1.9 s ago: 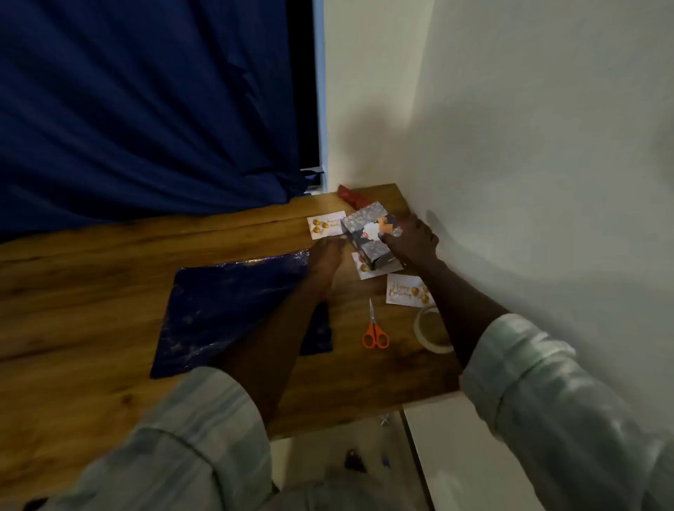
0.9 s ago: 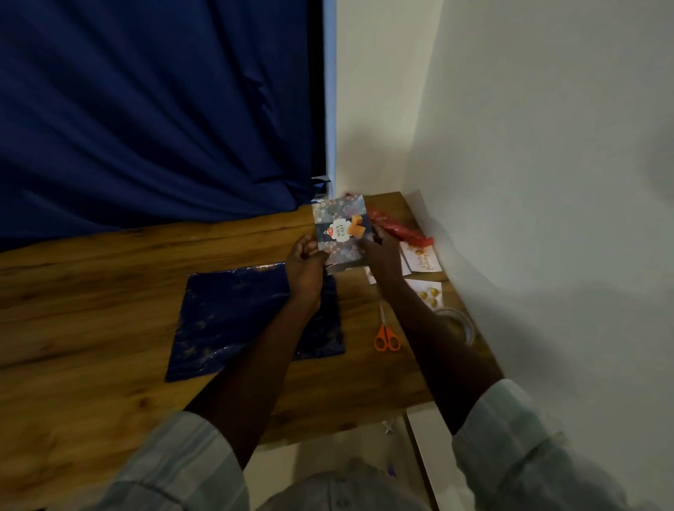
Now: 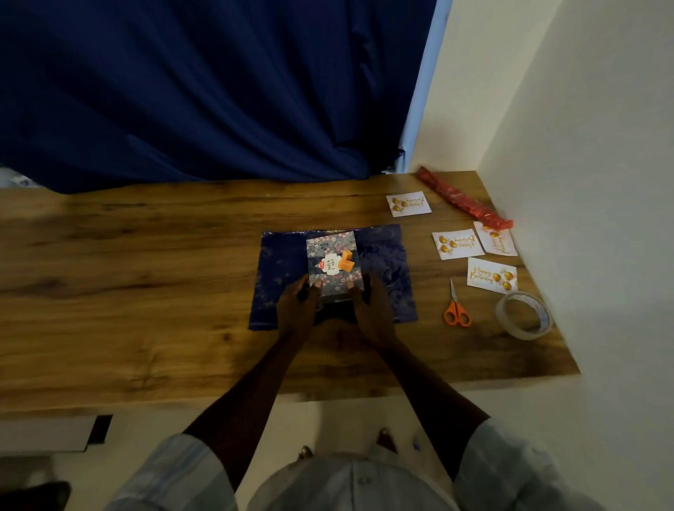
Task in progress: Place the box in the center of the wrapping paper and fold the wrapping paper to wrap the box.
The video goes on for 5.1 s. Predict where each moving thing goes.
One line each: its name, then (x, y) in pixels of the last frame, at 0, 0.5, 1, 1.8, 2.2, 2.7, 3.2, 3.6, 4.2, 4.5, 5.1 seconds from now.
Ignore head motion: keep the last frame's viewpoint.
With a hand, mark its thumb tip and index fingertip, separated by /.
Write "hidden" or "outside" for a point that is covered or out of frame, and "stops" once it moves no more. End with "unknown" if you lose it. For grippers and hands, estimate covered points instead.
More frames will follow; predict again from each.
left hand: (317, 283)/(314, 279) (312, 276)/(313, 284) (316, 284)/(314, 279) (324, 324)/(322, 322) (300, 285)/(300, 289) (310, 288)/(308, 288) (303, 290)/(303, 285) (301, 289)/(302, 284) (278, 287)/(261, 286) (270, 289)/(261, 297) (293, 291)/(286, 280)
right hand: (352, 284)/(356, 271) (352, 310)/(367, 278) (357, 320)/(375, 280) (364, 324)/(364, 320) (369, 291)/(375, 294) (359, 285)/(360, 275) (356, 289)/(358, 275) (356, 291)/(359, 269) (341, 302)/(351, 274) (335, 310)/(341, 280) (333, 316)/(335, 290)

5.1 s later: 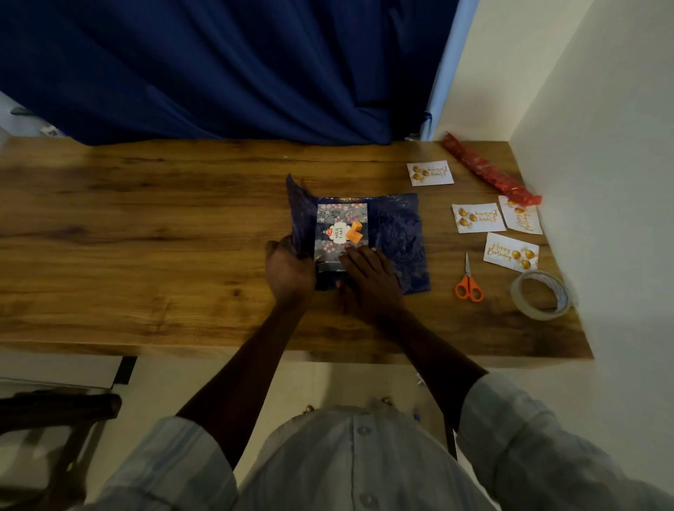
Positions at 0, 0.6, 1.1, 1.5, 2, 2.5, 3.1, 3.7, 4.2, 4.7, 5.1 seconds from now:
blue wrapping paper: (353, 240) (362, 242) stops
left hand: (301, 252)/(295, 241) (321, 272)/(319, 256) (340, 276)/(342, 262) (348, 283)/(348, 268) (350, 286)/(343, 262) (322, 251)/(327, 232) (330, 258)/(334, 240) (304, 205)/(306, 200) (309, 196)/(310, 196) (313, 189)/(321, 193) (312, 197)/(324, 198)
right hand: (340, 281)/(345, 255) (342, 283)/(345, 257) (345, 284)/(359, 253) (351, 282)/(365, 248) (351, 289)/(353, 253) (347, 295)/(356, 258) (339, 260)/(337, 254) (338, 264)/(338, 262) unknown

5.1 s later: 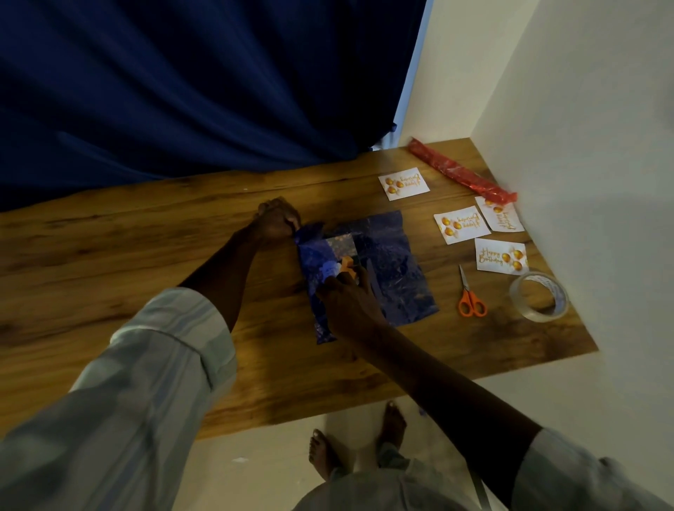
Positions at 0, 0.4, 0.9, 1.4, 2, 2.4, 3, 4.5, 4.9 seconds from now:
floral patterned box: (331, 269) (331, 270) (329, 266) (333, 269) (341, 277) stops
left hand: (288, 232)/(301, 230) (291, 231)/(298, 232) (300, 213)/(280, 198) (301, 271)/(299, 263) (317, 300)/(313, 280) (328, 299)/(314, 282) (330, 299)/(314, 280) (340, 300)/(334, 283) (339, 300)/(334, 283)
right hand: (332, 301)/(320, 288) (331, 301)/(320, 286) (333, 299)/(324, 290) (336, 308)/(331, 303) (355, 345)/(355, 336) (409, 322)/(427, 308) (412, 311)/(431, 306) (419, 312)/(444, 310) (420, 307)/(431, 308)

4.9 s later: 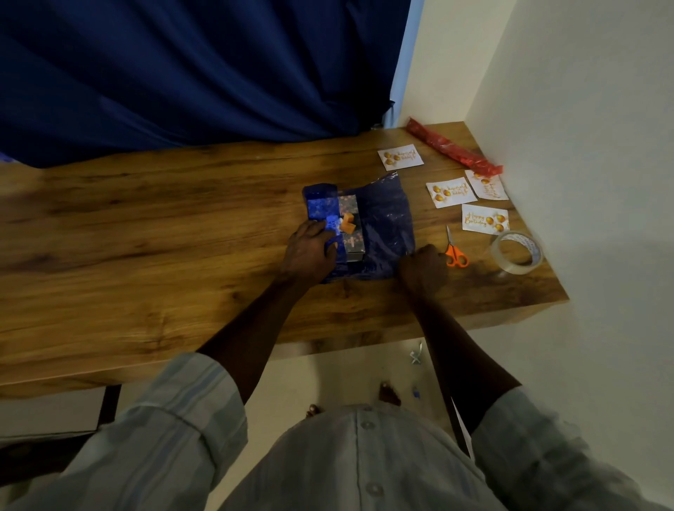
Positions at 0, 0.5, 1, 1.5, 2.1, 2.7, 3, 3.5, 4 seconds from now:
blue wrapping paper: (358, 230) (347, 229) (335, 229) (344, 227) (357, 223) (339, 225) stops
left hand: (333, 243)/(330, 230) (333, 243)/(331, 230) (331, 242)/(328, 226) (331, 233)/(330, 235) (332, 242)/(334, 230) (330, 240)/(333, 227) (331, 223)/(330, 224) (329, 226)/(327, 230) (330, 231)/(323, 220)
right hand: (406, 253)/(416, 256) (386, 245)/(391, 230) (348, 254)/(345, 241) (340, 263)/(342, 243) (404, 239)/(401, 236) (362, 264)/(361, 252) (353, 274)/(353, 259) (343, 266)/(345, 257) (356, 239)/(353, 219)

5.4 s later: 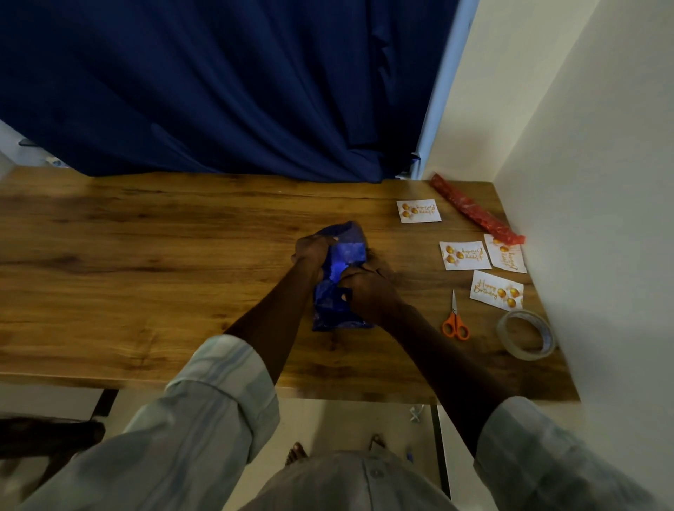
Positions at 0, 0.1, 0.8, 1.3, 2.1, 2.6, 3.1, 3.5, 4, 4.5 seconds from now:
left hand: (340, 241)/(333, 243) (339, 237)/(331, 242) (308, 233)/(306, 242) (324, 275)/(313, 266) (331, 274)/(323, 265) (330, 273)/(325, 268) (323, 267)/(315, 262) (315, 269)/(316, 264) (327, 278)/(323, 265) (334, 270)/(326, 268)
right hand: (343, 295)/(340, 283) (343, 295)/(340, 283) (343, 295)/(339, 284) (357, 291)/(347, 272) (364, 287)/(354, 272) (349, 291)/(367, 263) (352, 280)/(364, 269) (359, 275)/(368, 274) (351, 294)/(354, 277) (343, 287)/(344, 279)

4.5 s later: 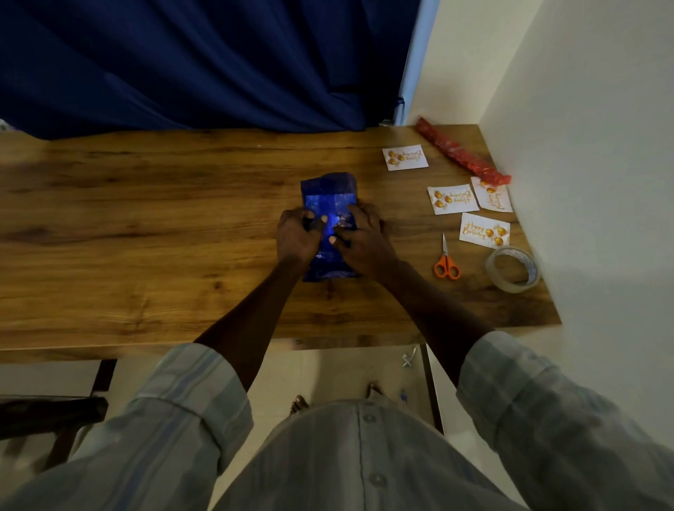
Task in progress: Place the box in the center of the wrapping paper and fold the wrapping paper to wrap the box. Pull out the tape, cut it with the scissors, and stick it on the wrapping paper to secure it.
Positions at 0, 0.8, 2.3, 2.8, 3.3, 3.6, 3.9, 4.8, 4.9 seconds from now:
roll of clear tape: (512, 270) (512, 270) (518, 242) (481, 219) (474, 216) (476, 217) (474, 218) (486, 228) (485, 230)
left hand: (323, 220)/(314, 219) (314, 231)/(312, 218) (432, 231)/(422, 211) (423, 218)/(437, 236) (450, 225)/(452, 235) (451, 230)/(451, 233) (444, 235)/(448, 235) stops
right hand: (334, 237)/(334, 230) (340, 239)/(360, 203) (540, 247)/(548, 249) (502, 223)/(509, 215) (496, 218)/(499, 221) (494, 220)/(499, 219) (496, 220)/(503, 217) (501, 230)/(506, 229) (500, 233)/(505, 230)

